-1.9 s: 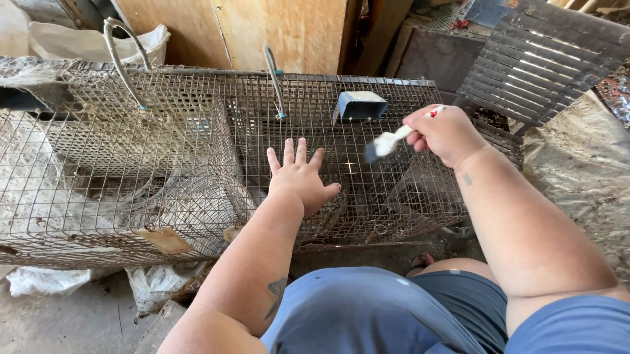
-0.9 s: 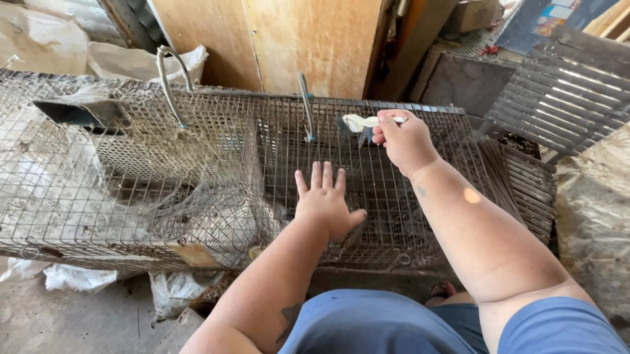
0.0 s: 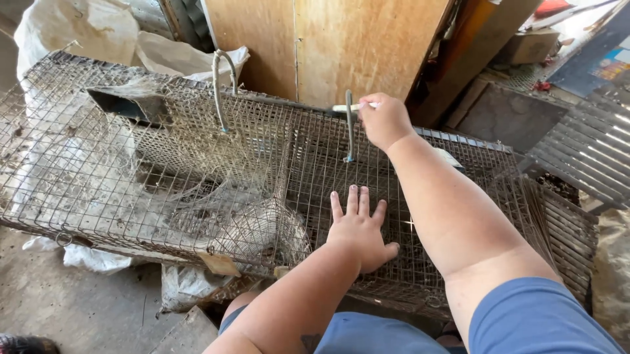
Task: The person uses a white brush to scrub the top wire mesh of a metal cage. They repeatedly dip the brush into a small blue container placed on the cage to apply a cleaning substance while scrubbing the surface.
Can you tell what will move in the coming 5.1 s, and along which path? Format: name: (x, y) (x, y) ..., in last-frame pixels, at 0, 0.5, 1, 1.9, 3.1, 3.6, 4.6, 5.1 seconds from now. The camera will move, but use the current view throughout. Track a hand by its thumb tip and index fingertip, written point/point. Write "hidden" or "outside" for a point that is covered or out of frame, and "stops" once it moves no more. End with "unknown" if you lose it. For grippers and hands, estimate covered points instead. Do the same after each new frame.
white paintbrush with dark bristles: (350, 108) (345, 113) (346, 113) (339, 112) (372, 116) (373, 113) (374, 118) (377, 109)
right hand: (360, 105)/(358, 104) (362, 107)/(359, 106) (360, 114)/(357, 111) (349, 115)/(348, 112) (385, 118)/(379, 114) (379, 121)/(375, 109) (380, 107)/(378, 109) (385, 98)/(380, 101)

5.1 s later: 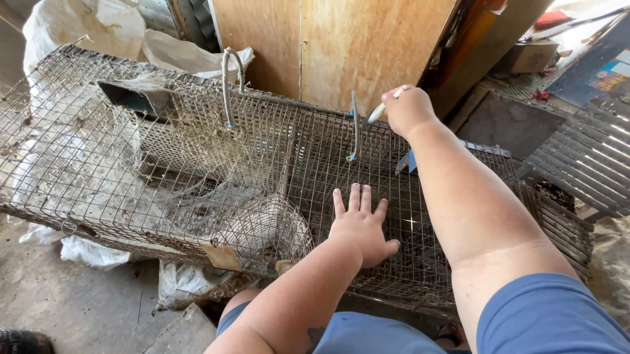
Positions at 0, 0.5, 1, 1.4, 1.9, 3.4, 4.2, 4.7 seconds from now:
white paintbrush with dark bristles: (379, 111) (378, 105) (385, 101) (396, 109) (420, 200) (447, 210) (499, 204) (504, 180)
right hand: (387, 100)/(382, 104) (380, 102)/(378, 101) (387, 107)/(388, 98) (396, 118)/(398, 106) (422, 224)/(422, 208) (464, 226)/(463, 215) (526, 215)/(520, 207) (522, 186)/(518, 180)

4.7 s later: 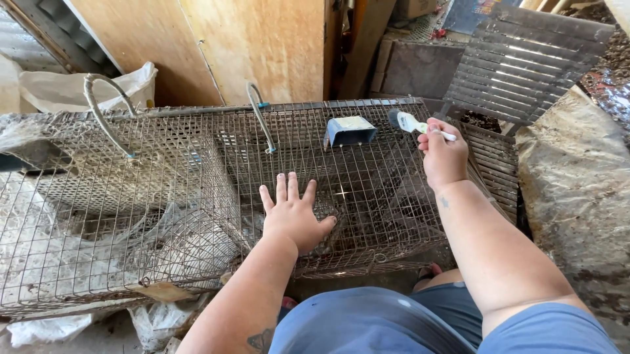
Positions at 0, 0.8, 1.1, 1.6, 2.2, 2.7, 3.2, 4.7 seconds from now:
white paintbrush with dark bristles: (417, 126) (386, 166) (383, 167) (383, 170) (386, 170) (399, 107) (337, 106) (326, 89)
right hand: (433, 127)/(430, 122) (380, 192)/(379, 180) (375, 195)/(376, 179) (375, 197)/(377, 181) (377, 197)/(380, 180) (408, 107)/(409, 107) (346, 96)/(349, 98) (330, 81)/(335, 85)

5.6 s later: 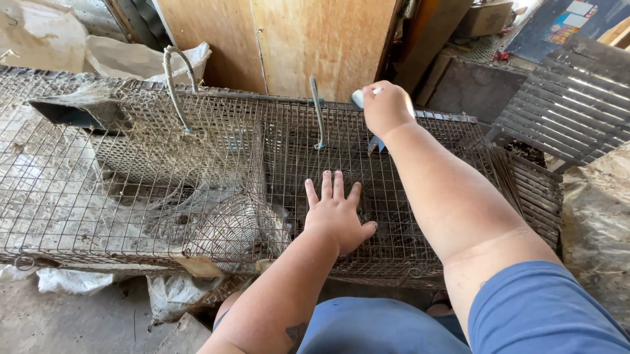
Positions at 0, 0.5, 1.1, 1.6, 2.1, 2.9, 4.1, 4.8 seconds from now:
white paintbrush with dark bristles: (361, 97) (352, 101) (335, 118) (349, 112) (404, 98) (428, 114) (397, 110) (381, 101)
right hand: (367, 91)/(365, 93) (359, 100)/(361, 98) (343, 114)/(342, 112) (358, 105)/(356, 107) (415, 90)/(413, 93) (437, 109)/(434, 112) (412, 98)/(407, 105) (390, 95)/(385, 96)

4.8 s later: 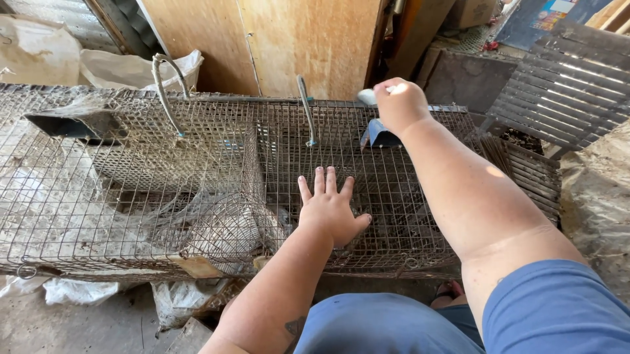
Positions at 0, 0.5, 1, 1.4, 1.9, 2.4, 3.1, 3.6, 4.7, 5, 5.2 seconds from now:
white paintbrush with dark bristles: (369, 96) (338, 102) (335, 105) (336, 103) (335, 88) (321, 102) (321, 102) (331, 92) (329, 83) (337, 86) (356, 89)
right hand: (376, 90)/(373, 91) (343, 102)/(342, 103) (340, 103)/(339, 105) (344, 106)/(341, 101) (339, 101)/(335, 95) (326, 107)/(321, 106) (324, 112)/(321, 105) (331, 103)/(330, 94) (331, 93)/(332, 83) (339, 99)/(341, 88) (359, 90)/(358, 87)

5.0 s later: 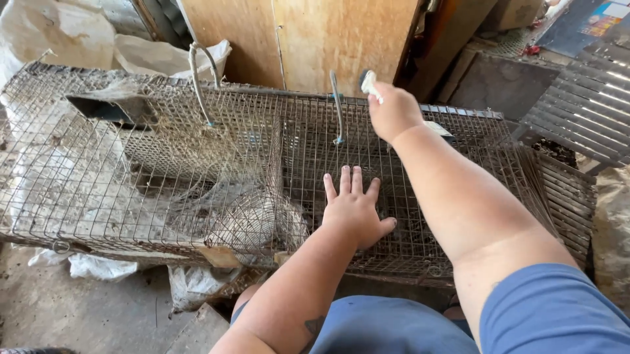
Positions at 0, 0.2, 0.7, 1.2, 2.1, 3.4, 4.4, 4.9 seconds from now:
white paintbrush with dark bristles: (370, 85) (391, 89) (398, 105) (429, 101) (448, 102) (417, 102) (483, 112) (484, 173)
right hand: (371, 98)/(374, 87) (394, 90)/(392, 87) (413, 95)/(408, 97) (448, 85)/(440, 98) (470, 89)/(466, 95) (425, 93)/(425, 98) (513, 109)/(506, 112) (491, 188)/(498, 180)

